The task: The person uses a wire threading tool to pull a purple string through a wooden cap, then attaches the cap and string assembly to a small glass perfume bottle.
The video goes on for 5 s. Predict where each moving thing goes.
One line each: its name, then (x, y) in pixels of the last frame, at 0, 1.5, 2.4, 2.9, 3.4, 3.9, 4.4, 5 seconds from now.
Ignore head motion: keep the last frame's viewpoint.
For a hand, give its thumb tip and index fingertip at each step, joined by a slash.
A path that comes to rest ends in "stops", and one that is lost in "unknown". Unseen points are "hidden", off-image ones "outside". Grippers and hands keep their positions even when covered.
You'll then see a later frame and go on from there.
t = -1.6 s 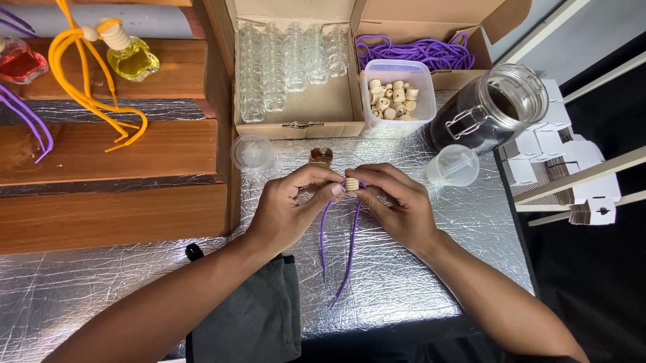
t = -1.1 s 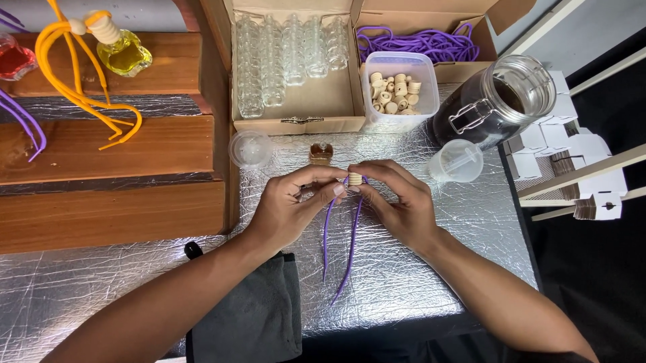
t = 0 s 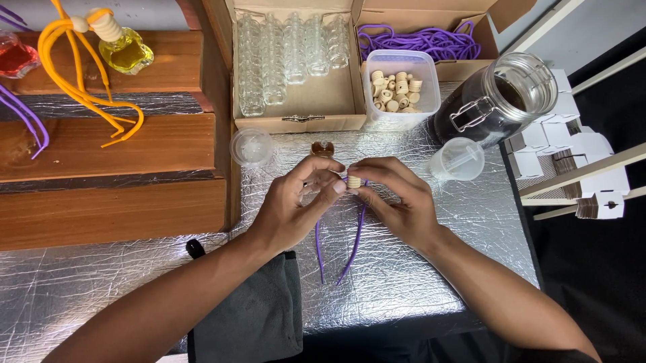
ribbed wooden cap: (353, 183) (330, 157) (319, 121) (321, 123) (351, 169) (358, 176) (358, 174) (353, 183)
purple string: (360, 222) (341, 208) (328, 197) (328, 198) (339, 225) (342, 221) (344, 218) (344, 224)
left hand: (340, 190)/(344, 166) (329, 158)/(336, 151) (313, 118)/(324, 111) (315, 119)/(327, 116) (352, 165)/(359, 160) (344, 175)/(348, 163) (345, 177)/(353, 167) (350, 186)/(347, 164)
right hand: (354, 187)/(352, 171) (338, 209)/(331, 233) (328, 248)/(316, 254) (330, 250)/(316, 255) (352, 195)/(363, 146) (359, 184)/(357, 166) (360, 179)/(355, 163) (351, 189)/(346, 174)

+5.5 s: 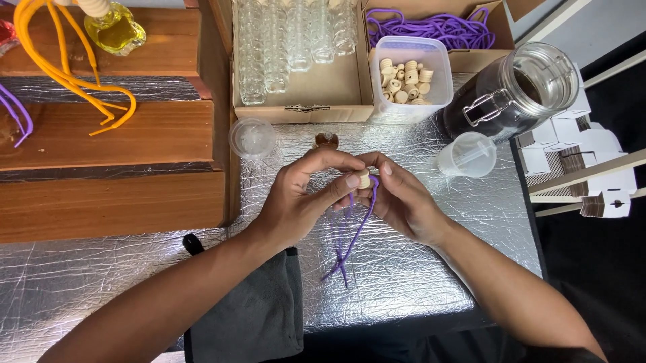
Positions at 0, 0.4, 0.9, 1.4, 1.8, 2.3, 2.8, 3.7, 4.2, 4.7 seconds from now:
ribbed wooden cap: (362, 178) (359, 177) (357, 175) (340, 154) (341, 146) (332, 128) (333, 126) (360, 174) stops
purple string: (360, 226) (361, 228) (364, 230) (356, 205) (344, 207) (335, 203) (335, 208) (349, 232) (354, 234) (354, 235)
left hand: (354, 179)/(362, 167) (355, 176)/(358, 173) (356, 179)/(366, 158) (335, 152)/(342, 141) (346, 139)/(351, 133) (329, 128)/(342, 112) (329, 128)/(341, 108) (351, 173)/(353, 161) (350, 178)/(356, 168) (349, 180)/(356, 168)
right hand: (386, 167)/(349, 165) (371, 173)/(342, 195) (369, 176)/(363, 202) (346, 197)/(339, 226) (341, 225)/(338, 253) (333, 256)/(324, 275) (331, 266)/(323, 285) (357, 185)/(359, 160) (363, 177)/(360, 161) (362, 178)/(360, 163)

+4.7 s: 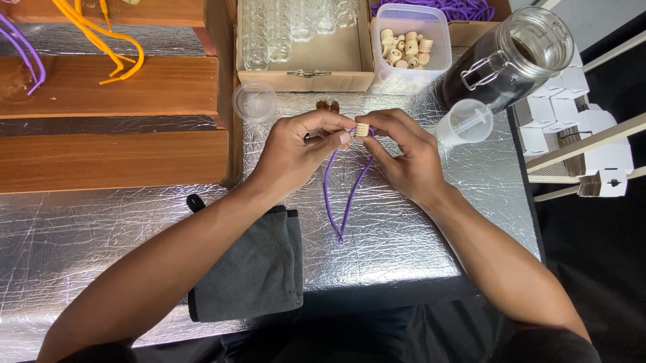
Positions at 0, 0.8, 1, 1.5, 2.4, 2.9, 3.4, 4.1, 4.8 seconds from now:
ribbed wooden cap: (361, 129) (356, 141) (358, 137) (341, 110) (338, 73) (365, 131) (376, 115) (353, 133) (344, 134)
purple string: (352, 189) (354, 193) (356, 193) (355, 154) (340, 153) (367, 173) (381, 172) (356, 192) (370, 141)
dark gray folded cloth: (247, 263) (247, 263) (247, 263) (247, 263) (247, 263) (247, 263) (247, 263) (161, 260) (164, 206)
left hand: (348, 134)/(355, 123) (352, 142)/(344, 118) (361, 144)/(357, 117) (339, 108)/(344, 89) (340, 67)/(340, 54) (366, 125)/(356, 101) (348, 143)/(355, 137) (242, 297)/(234, 276) (336, 195)/(348, 191)
right hand: (361, 134)/(359, 117) (353, 143)/(349, 127) (375, 134)/(364, 109) (358, 153)/(335, 177) (339, 196)/(326, 214) (370, 137)/(363, 108) (385, 120)/(379, 103) (360, 148)/(358, 127) (377, 212)/(373, 199)

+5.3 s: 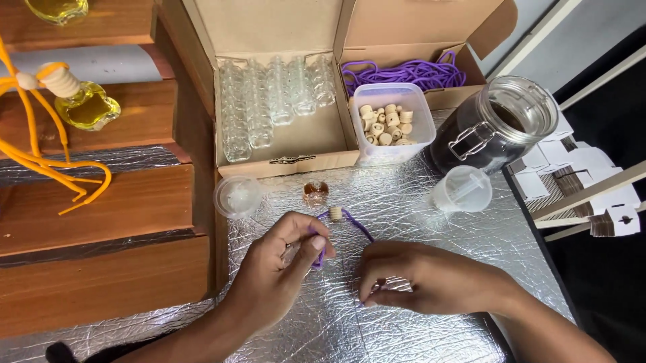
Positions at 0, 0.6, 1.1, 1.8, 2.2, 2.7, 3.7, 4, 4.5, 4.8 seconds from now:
purple string: (354, 224) (327, 257) (336, 263) (338, 263) (336, 257) (336, 256) (330, 264) (332, 263) (337, 266) (341, 264)
left hand: (322, 241)/(328, 242) (330, 250)/(335, 229) (336, 257)/(345, 264) (338, 266)/(346, 267) (340, 264)/(343, 276) (330, 259)/(333, 265) (324, 256)/(333, 259) (326, 255)/(335, 258) (330, 259)/(335, 267) (334, 264)/(341, 266)
right hand: (368, 308)/(362, 306) (345, 253)/(344, 248) (353, 250)/(344, 229) (349, 254)/(343, 244) (345, 260)/(338, 243) (356, 241)/(343, 231) (355, 250)/(340, 232) (351, 254)/(337, 241) (349, 255)/(343, 244) (347, 255)/(343, 249)

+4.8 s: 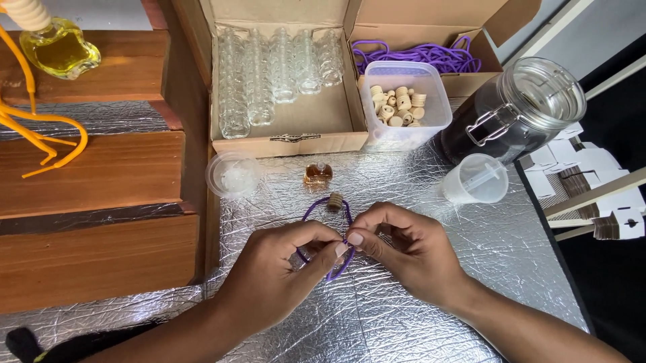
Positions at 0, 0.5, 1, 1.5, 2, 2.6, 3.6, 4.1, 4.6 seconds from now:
purple string: (347, 252) (353, 247) (346, 235) (338, 238) (338, 241) (334, 237) (337, 216) (337, 217) (333, 222)
small round wooden bead: hidden hidden hidden hidden hidden (355, 170) (352, 198) (351, 201) (343, 207)
left hand: (340, 251)/(347, 254) (342, 251)/(349, 249) (334, 248)/(344, 247) (326, 242)/(337, 238) (327, 244)/(338, 242) (316, 226)/(328, 220) (327, 221)/(335, 233) (324, 224)/(333, 230) (321, 225)/(327, 235)
right hand: (354, 242)/(349, 235) (362, 235)/(358, 232) (425, 154)/(423, 143) (386, 93)/(391, 110) (388, 92)/(397, 111) (367, 181)/(365, 167) (359, 210)/(355, 200) (357, 221)/(364, 195) (349, 221)/(341, 197)

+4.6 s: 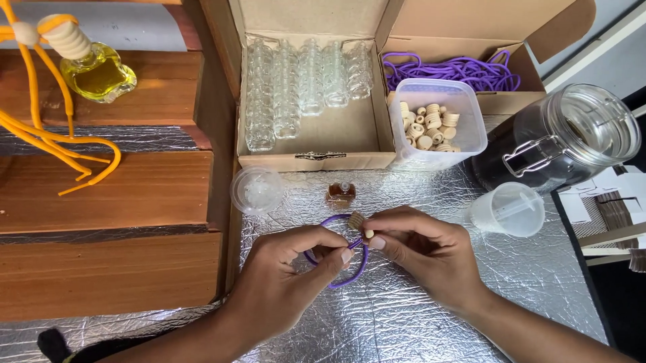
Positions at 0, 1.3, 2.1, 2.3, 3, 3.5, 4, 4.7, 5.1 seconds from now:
ribbed wooden cap: (356, 220) (352, 222) (351, 231) (353, 233) (358, 215) (361, 227) (387, 208) (384, 237) (353, 266)
purple string: (358, 252) (348, 269) (363, 257) (366, 252) (334, 270) (358, 283) (376, 281) (379, 307) (404, 323)
small round wooden bead: (368, 234) (352, 252) (352, 266) (351, 263) (335, 244) (359, 268) (388, 228) (386, 257) (370, 268)
left hand: (346, 255)/(351, 264) (344, 264)/(344, 276) (356, 272)/(356, 261) (354, 272)/(355, 263) (347, 261)/(356, 278) (372, 301)/(379, 312) (379, 313)/(379, 332) (348, 267)/(361, 275) (361, 285)/(368, 266)
right hand: (374, 249)/(367, 223) (371, 258)/(361, 235) (386, 246)/(382, 236) (423, 225)/(421, 219) (373, 315)/(367, 319) (367, 275)/(357, 287) (395, 238)/(373, 231) (392, 270)/(368, 267) (379, 278)/(357, 288)

